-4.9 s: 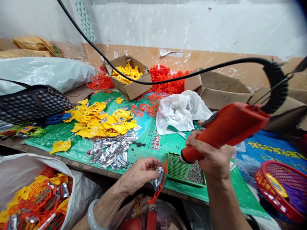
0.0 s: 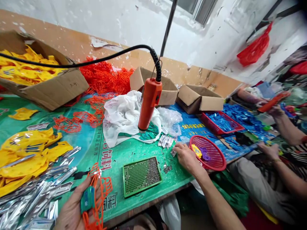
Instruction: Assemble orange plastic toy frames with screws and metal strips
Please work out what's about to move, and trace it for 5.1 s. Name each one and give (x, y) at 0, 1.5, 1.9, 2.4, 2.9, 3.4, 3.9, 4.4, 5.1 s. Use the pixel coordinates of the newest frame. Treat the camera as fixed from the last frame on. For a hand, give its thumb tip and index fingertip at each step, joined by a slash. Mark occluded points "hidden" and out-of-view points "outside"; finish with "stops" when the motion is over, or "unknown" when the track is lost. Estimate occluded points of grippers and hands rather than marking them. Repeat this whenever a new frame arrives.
orange plastic toy frame: hidden (101, 189) (111, 189) (103, 192) (103, 191) (103, 178) (106, 177) (105, 184) (109, 183)
silver metal strip: (174, 152) (123, 179) (127, 180) (110, 188) (101, 192) (100, 186) (101, 191) hidden hidden
right hand: (179, 152)/(172, 152) (121, 186)/(129, 183) (123, 188)/(133, 179) (109, 190)/(111, 177) (103, 192)/(102, 195) (109, 186)/(112, 177) (115, 186)/(112, 187) (120, 196)/(115, 198) (122, 191)/(115, 190)

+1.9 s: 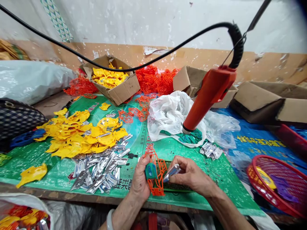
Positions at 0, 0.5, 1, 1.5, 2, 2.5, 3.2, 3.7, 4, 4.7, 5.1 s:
orange plastic toy frame: (155, 174) (150, 173) (151, 173) (151, 163) (154, 163) (154, 168) (156, 169) (158, 168) (159, 168) (154, 176) (152, 184)
silver metal strip: (171, 172) (157, 173) (153, 173) (151, 168) (152, 172) hidden hidden hidden hidden (158, 195) (151, 190)
left hand: (152, 155)/(149, 158) (147, 157)/(142, 159) (145, 169)/(147, 160) (147, 164)/(150, 173) (149, 174)/(156, 168) (153, 185)/(156, 181) (151, 184)/(157, 179) (147, 183)/(154, 181) (146, 183)/(155, 185) (152, 196)/(161, 201) (150, 193)/(156, 192)
right hand: (167, 179)/(174, 174) (156, 175)/(155, 164) (152, 174)/(150, 176) (156, 171)/(158, 164) (161, 173)/(159, 173) (165, 184)/(163, 183) (166, 180)/(161, 177) (170, 182)/(163, 177) (171, 181)/(163, 177) (162, 193)/(159, 195) (159, 194)/(159, 186)

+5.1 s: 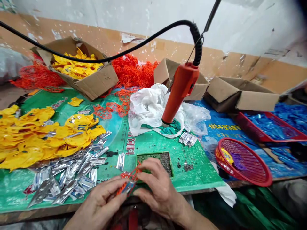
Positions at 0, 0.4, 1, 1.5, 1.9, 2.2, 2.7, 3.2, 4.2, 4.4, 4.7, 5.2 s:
orange electric screwdriver: (179, 93) (179, 93) (179, 93) (172, 96) (164, 129) (164, 130) (157, 133) (167, 128) (153, 146) (153, 145) (156, 141) (158, 139)
orange plastic toy frame: (130, 180) (124, 177) (130, 174) (130, 174) (132, 174) (130, 175) (129, 174) (132, 173) (131, 171) (131, 171) (132, 170) (135, 171)
silver metal strip: (129, 187) (122, 175) (128, 171) (129, 170) (131, 171) (128, 170) (128, 170) (131, 171) (132, 177) (131, 177) (132, 176) (134, 177)
left hand: (129, 190)/(136, 188) (124, 178)/(129, 175) (133, 173)/(133, 177) (133, 172)/(137, 174) (134, 173)/(138, 174) (132, 173)/(137, 171) (132, 173)/(137, 173) (134, 172)/(136, 171) (133, 180)/(137, 179) (133, 180)/(138, 178) (135, 177)/(140, 176) (135, 182)/(139, 179)
right hand: (138, 189)/(137, 181) (151, 176)/(153, 182) (179, 138)/(186, 127) (155, 109)/(161, 96) (143, 144)/(148, 142) (143, 144)/(147, 145) (138, 146)/(143, 147) (144, 145)/(149, 140) (160, 158)/(150, 129) (160, 157)/(150, 129) (163, 155)/(151, 127) (166, 153)/(154, 126)

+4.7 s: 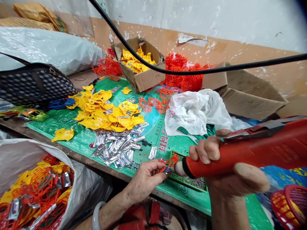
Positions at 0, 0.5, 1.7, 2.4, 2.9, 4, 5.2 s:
orange electric screwdriver: (249, 152) (249, 151) (298, 161) outside outside (231, 151) (226, 151)
orange plastic toy frame: (167, 164) (170, 167) (169, 143) (189, 147) (192, 140) (162, 166) (162, 167)
silver metal strip: (167, 170) (168, 172) (167, 146) (187, 151) (187, 145) (160, 164) (161, 164)
left hand: (170, 173)/(174, 174) (168, 177)/(173, 176) (171, 148)/(165, 146) (195, 153)/(189, 154) (190, 147)/(188, 151) (161, 167)/(162, 168) (166, 168)/(164, 168)
right hand: (244, 169)/(223, 133) (246, 169)/(226, 133) (234, 160)/(241, 137) (238, 167)/(251, 153) (256, 171)/(269, 152) (192, 155)/(197, 156) (188, 154)/(195, 149)

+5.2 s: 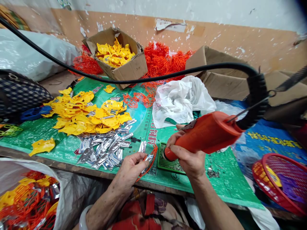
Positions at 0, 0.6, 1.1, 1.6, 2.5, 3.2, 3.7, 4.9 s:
orange electric screwdriver: (204, 135) (208, 135) (204, 134) (201, 137) (231, 133) (225, 135) (222, 140) (206, 134)
right hand: (170, 145)/(176, 138) (172, 144)/(177, 145) (171, 145)/(175, 143) (167, 146)/(172, 144) (174, 149)/(180, 131) (173, 151)/(176, 138) (166, 154)/(170, 148) (173, 142)/(182, 130)

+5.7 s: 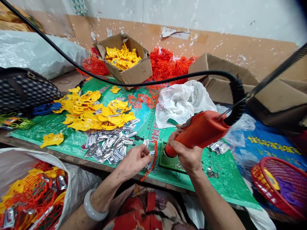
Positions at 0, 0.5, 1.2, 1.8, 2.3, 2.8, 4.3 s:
orange electric screwdriver: (197, 133) (211, 129) (216, 139) (220, 142) (218, 142) (223, 157) (225, 152)
orange plastic toy frame: (152, 162) (152, 161) (151, 162) (152, 162) (150, 165) (148, 167) (153, 162)
right hand: (170, 140)/(174, 138) (179, 137)/(186, 123) (174, 155)/(181, 131) (168, 160)/(172, 138) (162, 160)/(167, 141) (162, 170)/(170, 142) (175, 165)/(182, 136)

